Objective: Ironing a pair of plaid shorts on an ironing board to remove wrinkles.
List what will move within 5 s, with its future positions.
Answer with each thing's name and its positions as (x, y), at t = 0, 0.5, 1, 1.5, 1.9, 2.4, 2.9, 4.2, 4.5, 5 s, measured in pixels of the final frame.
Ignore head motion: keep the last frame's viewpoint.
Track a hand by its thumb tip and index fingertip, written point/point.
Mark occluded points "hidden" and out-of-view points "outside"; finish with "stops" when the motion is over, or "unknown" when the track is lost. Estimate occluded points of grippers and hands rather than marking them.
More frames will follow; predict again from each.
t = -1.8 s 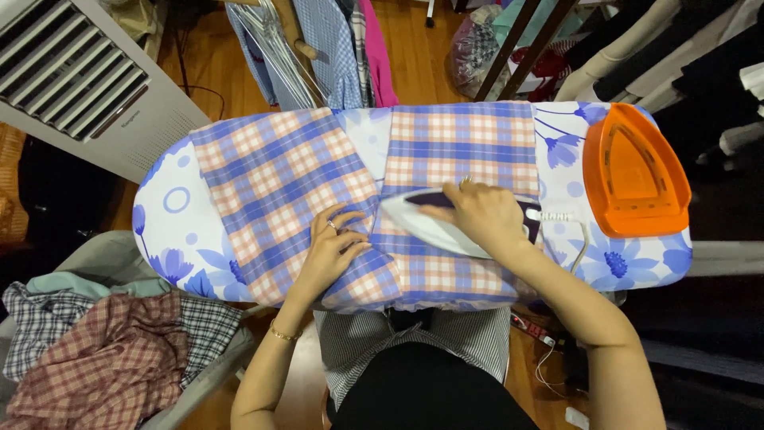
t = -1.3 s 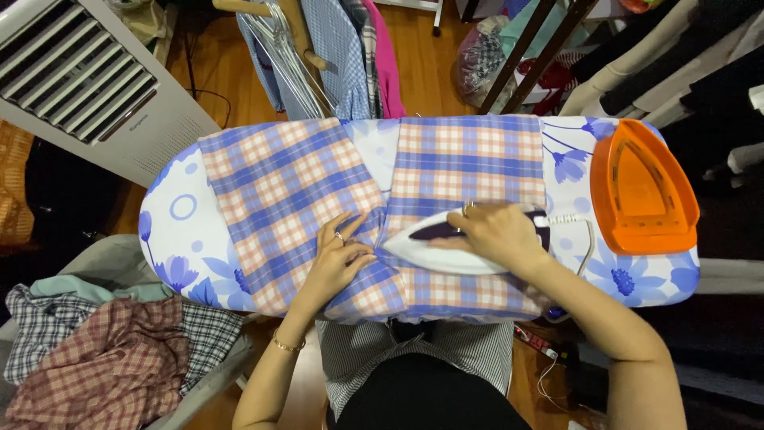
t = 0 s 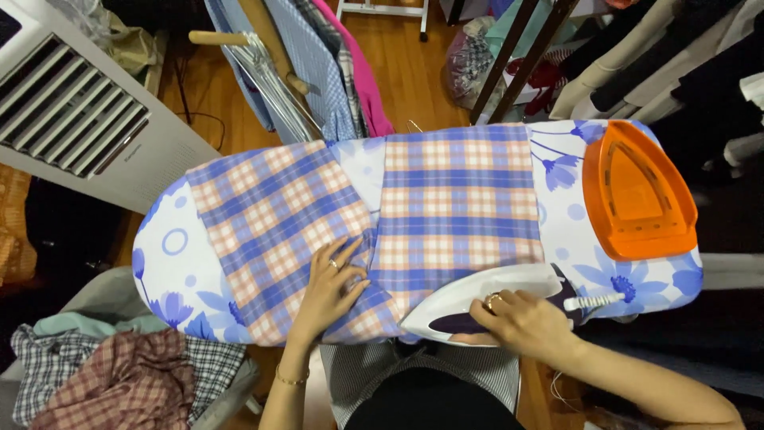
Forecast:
white and purple steam iron: (489, 306) (503, 141) (497, 148) (489, 287) (541, 325) (672, 204) (663, 194) (671, 200) stops
blue and peach plaid shorts: (374, 239) (374, 239) (374, 239) (374, 239) (374, 239) (374, 239) (374, 239) (378, 253) (378, 268) (382, 266)
left hand: (369, 284)/(364, 280) (372, 281)/(365, 277) (364, 262)/(372, 240) (471, 184)/(480, 149) (480, 205)/(484, 168) (462, 240)/(460, 195) (402, 283)/(394, 243) (319, 362)/(305, 332) outside/(304, 383) (335, 353)/(312, 347)
right hand: (482, 319)/(470, 307) (471, 129)/(510, 116) (463, 133)/(499, 120) (461, 307)/(480, 282) (536, 320)/(543, 287) (664, 161)/(682, 134) (659, 148)/(674, 131) (500, 313)/(498, 302) (513, 365)/(509, 373) (493, 314)/(490, 311)

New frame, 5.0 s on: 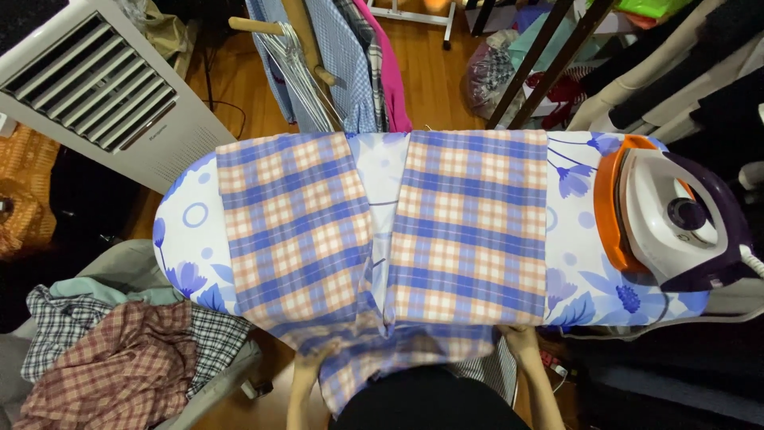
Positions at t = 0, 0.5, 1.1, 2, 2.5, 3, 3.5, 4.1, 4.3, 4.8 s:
white and purple steam iron: (682, 219) (682, 219) (682, 219) (679, 214) (619, 247) (488, 287) (488, 284) (496, 226) (498, 187) (493, 172)
blue and peach plaid shorts: (388, 263) (394, 257) (396, 250) stops
left hand: (335, 342)/(312, 335) (343, 335)/(338, 333) (337, 330)/(329, 334) (367, 310)/(371, 290) (367, 309)/(373, 292) (463, 312)/(466, 267) (478, 282)/(484, 263) (490, 211)/(493, 201) (491, 168)/(494, 153) (492, 152)/(492, 141)
right hand: (494, 320)/(491, 317) (490, 317)/(490, 323) (484, 321)/(486, 321) (680, 168)/(733, 193) (638, 238)/(647, 218) (474, 291)/(481, 269) (501, 261)/(515, 280) (516, 188)/(522, 216) (519, 141)/(521, 169) (509, 125)/(512, 155)

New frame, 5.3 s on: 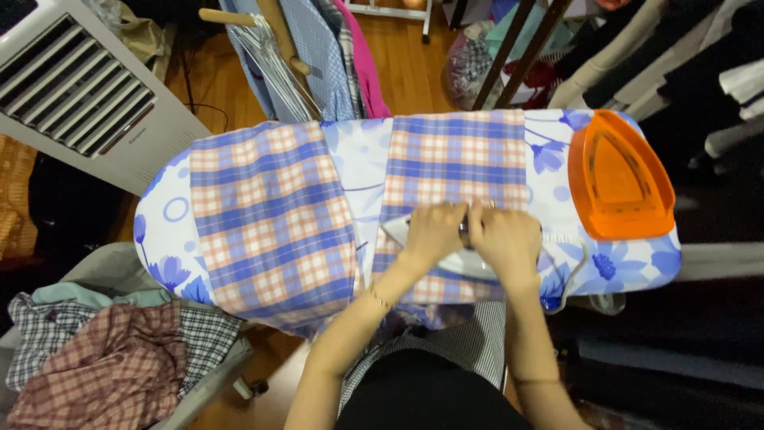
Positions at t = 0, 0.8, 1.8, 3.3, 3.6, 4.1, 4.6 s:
white and purple steam iron: (464, 240) (484, 219) (490, 148) (459, 202) (464, 159) (462, 148) (458, 233)
left hand: (470, 234)/(461, 219) (488, 209)/(490, 192) (495, 135)/(494, 118) (454, 190)/(456, 177) (459, 144)/(459, 131) (462, 134)/(462, 118) (456, 223)/(453, 219)
right hand: (474, 207)/(486, 233) (501, 183)/(509, 210) (507, 98)/(513, 131) (464, 163)/(479, 189) (474, 112)/(485, 138) (469, 98)/(481, 130) (465, 200)/(478, 224)

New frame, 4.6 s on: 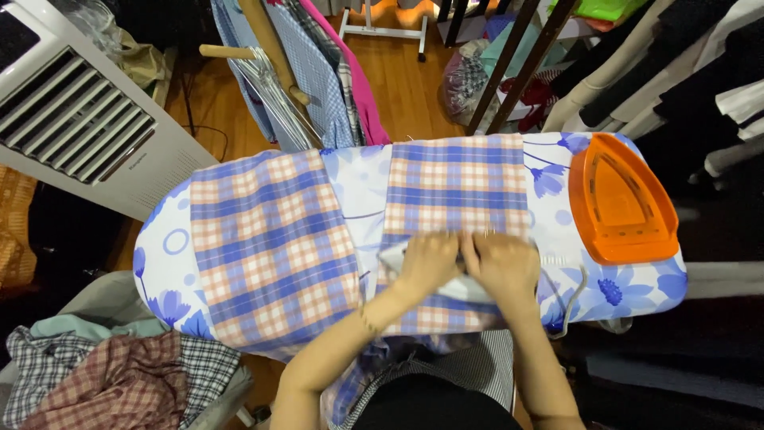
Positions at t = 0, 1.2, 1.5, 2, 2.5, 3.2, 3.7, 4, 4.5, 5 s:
white and purple steam iron: (460, 265) (488, 177) (485, 159) (481, 226) (492, 305) (494, 207) (496, 149) (494, 137) (495, 138) (493, 147)
left hand: (457, 253)/(454, 249) (482, 158)/(484, 142) (489, 146)/(488, 122) (480, 210)/(474, 203) (477, 301)/(475, 309) (494, 196)/(487, 186) (498, 131)/(499, 112) (498, 120)/(500, 103) (500, 121)/(503, 101) (498, 130)/(502, 110)
right hand: (466, 234)/(480, 257) (493, 129)/(511, 155) (491, 110)/(506, 142) (486, 184)/(502, 207) (498, 285)/(513, 318) (504, 164)/(517, 189) (505, 96)/(516, 129) (508, 85)/(514, 116) (510, 88)/(515, 120) (507, 98)/(512, 129)

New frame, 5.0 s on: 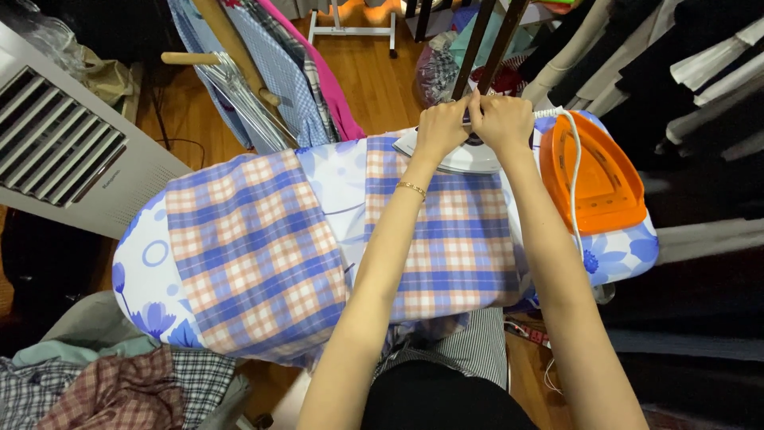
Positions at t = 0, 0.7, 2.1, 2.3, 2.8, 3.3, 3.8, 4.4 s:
white and purple steam iron: (467, 141) (455, 215) (439, 205) (437, 182) (426, 146) (421, 130) (423, 126) (421, 156)
left hand: (470, 123)/(471, 102) (454, 204)/(455, 188) (438, 194)/(433, 183) (436, 172)/(432, 153) (428, 130)/(424, 112) (421, 111)/(419, 96) (419, 101)/(418, 95) (422, 139)/(419, 121)
right hand: (475, 91)/(484, 121) (460, 175)/(475, 201) (442, 164)/(457, 186) (437, 137)/(454, 159) (426, 98)/(442, 121) (419, 76)/(433, 100) (422, 70)/(440, 102) (418, 111)/(435, 133)

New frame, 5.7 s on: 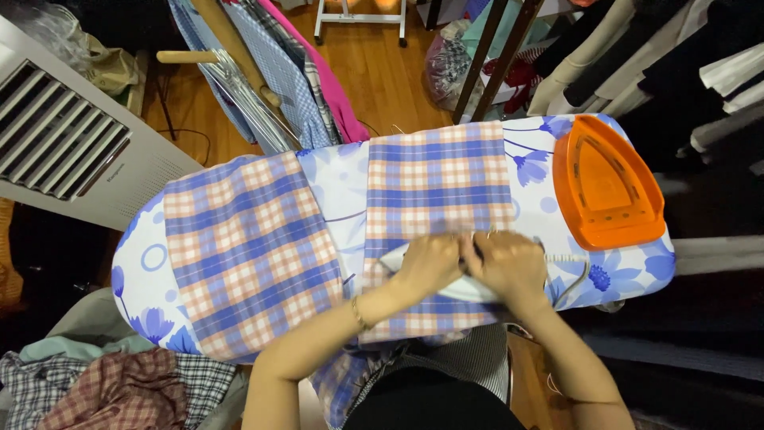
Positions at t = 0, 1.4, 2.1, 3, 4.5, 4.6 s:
white and purple steam iron: (462, 269) (473, 128) (470, 124) (473, 154) (479, 303) (481, 310)
left hand: (462, 260)/(454, 256) (476, 109)/(473, 92) (468, 102)/(473, 88) (471, 139)/(471, 120) (475, 306)/(474, 313) (490, 311)/(475, 323)
right hand: (466, 239)/(485, 256) (481, 72)/(495, 105) (480, 68)/(490, 100) (477, 105)/(491, 134) (488, 308)/(503, 327) (492, 322)/(502, 341)

